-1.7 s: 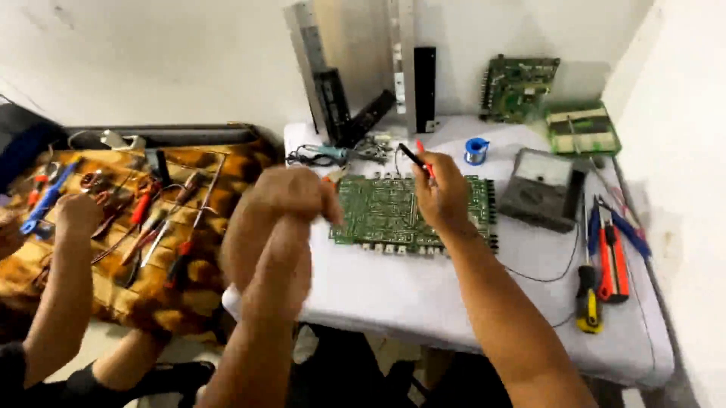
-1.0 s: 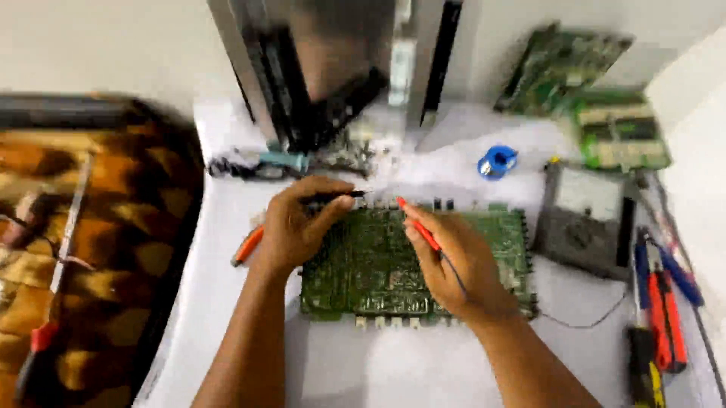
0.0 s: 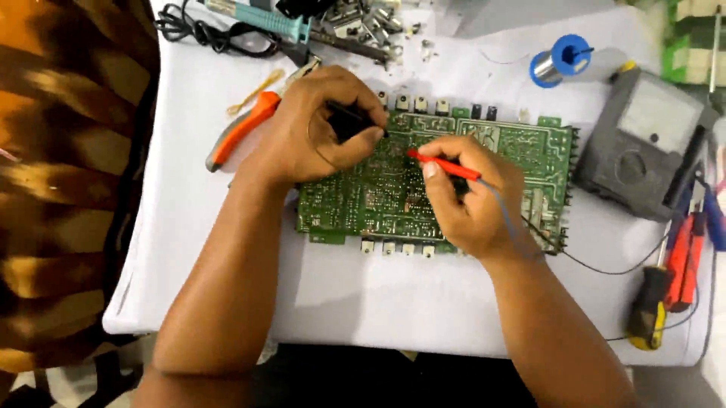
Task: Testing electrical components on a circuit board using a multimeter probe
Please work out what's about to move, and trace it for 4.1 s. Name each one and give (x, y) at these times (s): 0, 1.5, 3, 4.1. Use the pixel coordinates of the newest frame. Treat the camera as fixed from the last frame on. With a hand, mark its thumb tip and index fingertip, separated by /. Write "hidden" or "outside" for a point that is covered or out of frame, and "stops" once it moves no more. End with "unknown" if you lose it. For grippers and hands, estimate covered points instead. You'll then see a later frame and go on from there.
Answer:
red multimeter probe: (446, 165) (451, 137) (452, 161) (448, 159)
left hand: (377, 134)/(379, 127) (385, 137)/(393, 119) (387, 147)/(388, 134) (386, 143)/(389, 131)
right hand: (431, 164)/(425, 155) (439, 140)/(434, 134) (431, 156)/(429, 152) (429, 153)/(428, 151)

